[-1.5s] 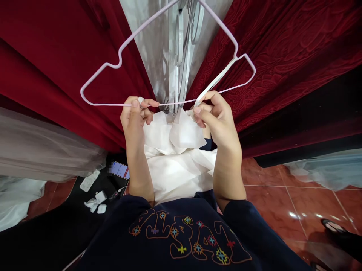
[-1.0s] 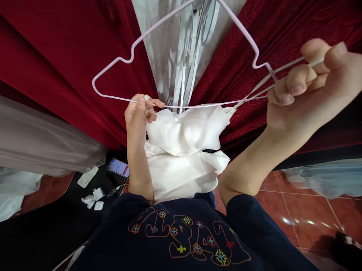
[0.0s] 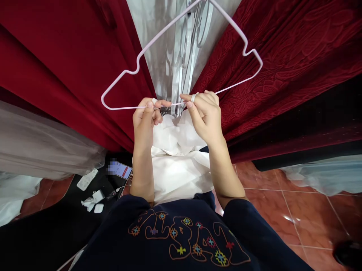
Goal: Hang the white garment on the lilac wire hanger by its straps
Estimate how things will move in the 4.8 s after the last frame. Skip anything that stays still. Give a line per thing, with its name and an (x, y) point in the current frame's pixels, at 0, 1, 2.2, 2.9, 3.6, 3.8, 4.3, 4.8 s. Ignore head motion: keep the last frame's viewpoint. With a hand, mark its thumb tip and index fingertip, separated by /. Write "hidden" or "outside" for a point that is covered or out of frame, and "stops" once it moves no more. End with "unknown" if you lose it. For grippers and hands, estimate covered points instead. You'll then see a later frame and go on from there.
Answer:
lilac wire hanger: (188, 57) (196, 62) (196, 62) (201, 62) (204, 60) (198, 62) (187, 64) (192, 67)
white garment with straps: (180, 154) (175, 156) (186, 153) (186, 152) (182, 152) (180, 152) (172, 155) (168, 152)
left hand: (152, 96)/(157, 109) (134, 76)/(136, 83) (93, 95)/(128, 109) (90, 95)/(128, 109) (94, 96)/(133, 110) (97, 96)/(134, 110) (136, 103)/(152, 109) (62, 95)/(86, 79)
right hand: (189, 104)/(178, 99) (191, 111)/(180, 107) (287, 85)/(300, 65) (301, 92)/(291, 72) (245, 79)/(254, 52) (258, 79)/(263, 51) (176, 109)/(171, 105) (181, 110)/(176, 109)

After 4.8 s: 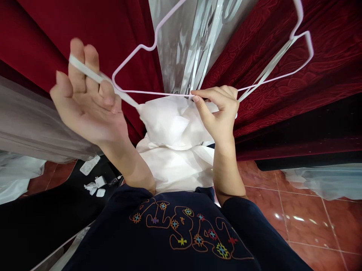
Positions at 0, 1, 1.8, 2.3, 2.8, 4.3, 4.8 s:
lilac wire hanger: (216, 45) (207, 46) (211, 44) (216, 38) (212, 37) (220, 38) (222, 34)
white garment with straps: (176, 145) (183, 145) (187, 146) (196, 147) (184, 146) (185, 146) (192, 146)
left hand: (63, 69)/(91, 51) (158, 77)/(167, 93) (159, 77)/(165, 94) (163, 71)/(166, 93) (150, 89)/(152, 91) (125, 74)/(140, 92) (118, 71)/(137, 92)
right hand: (195, 99)/(189, 98) (247, 95)/(253, 87) (304, 50)/(296, 56) (323, 105)/(309, 102) (216, 91)/(216, 79) unknown

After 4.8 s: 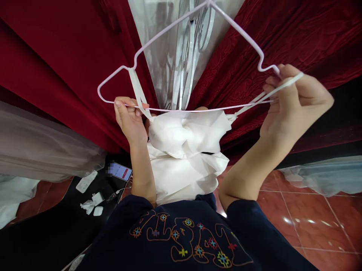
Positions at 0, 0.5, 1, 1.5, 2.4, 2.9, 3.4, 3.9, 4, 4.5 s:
lilac wire hanger: (196, 64) (195, 64) (203, 63) (195, 67) (184, 63) (183, 62) (190, 63) (200, 67) (202, 66) (204, 65)
left hand: (114, 96)/(131, 110) (118, 96)/(133, 109) (140, 97)/(152, 110) (23, 97)/(65, 75) (154, 95)/(157, 109) (154, 96)/(156, 109) (158, 97)/(159, 111) (141, 115)/(134, 104) (120, 115)/(117, 105) (137, 96)/(124, 78)
right hand: (280, 80)/(284, 71) (274, 73)/(287, 74) (196, 119)/(193, 109) (200, 117)/(194, 110) (213, 116)/(216, 110) (224, 112)/(223, 105) (273, 105)/(259, 106) (209, 111)/(200, 112) (211, 110)/(203, 112) (212, 111)/(205, 115)

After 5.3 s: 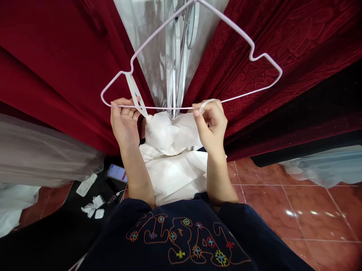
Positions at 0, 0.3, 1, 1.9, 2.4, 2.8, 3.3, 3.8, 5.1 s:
lilac wire hanger: (191, 62) (185, 63) (184, 62) (185, 63) (185, 63) (186, 65) (178, 62) (176, 63) (185, 62)
left hand: (106, 97)/(125, 109) (98, 98)/(120, 113) (97, 95)/(117, 114) (117, 100)/(135, 105) (135, 129)/(148, 121) (58, 117)/(110, 80) (131, 106)/(139, 106) (138, 102)/(145, 116) (129, 95)/(137, 117)

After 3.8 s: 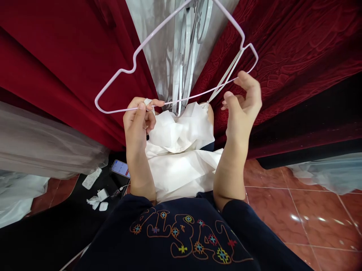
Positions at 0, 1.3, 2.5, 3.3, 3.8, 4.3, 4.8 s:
lilac wire hanger: (184, 57) (193, 57) (197, 55) (194, 53) (194, 53) (186, 52) (192, 55)
left hand: (144, 98)/(151, 112) (135, 91)/(142, 114) (127, 105)/(126, 97) (139, 75)/(138, 77) (116, 95)/(136, 101) (101, 87)/(128, 97) (110, 91)/(134, 100)
right hand: (225, 94)/(233, 77) (305, 61)/(325, 26) (206, 99)/(197, 93) (199, 100)/(193, 87) (204, 96)/(199, 81) (269, 62)/(276, 55) (254, 73)/(263, 48)

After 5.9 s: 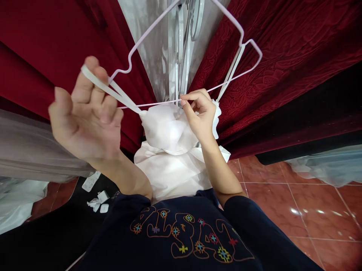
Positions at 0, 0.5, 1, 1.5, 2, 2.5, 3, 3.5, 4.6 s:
lilac wire hanger: (184, 54) (176, 54) (170, 53) (168, 54) (174, 54) (185, 55) (191, 57) (183, 61) (190, 54)
left hand: (29, 73)/(101, 62) (138, 95)/(150, 100) (130, 92)/(145, 106) (122, 95)/(142, 110) (135, 97)/(151, 108) (139, 106)/(141, 97) (107, 108)/(88, 99) (128, 97)/(113, 72) (87, 98)/(123, 106)
right hand: (184, 99)/(180, 99) (182, 104)/(175, 100) (216, 90)/(215, 92) (307, 60)/(328, 35) (199, 107)/(204, 82) (198, 99)/(202, 78) (199, 98)/(215, 73) (195, 98)/(214, 70) (275, 94)/(294, 70)

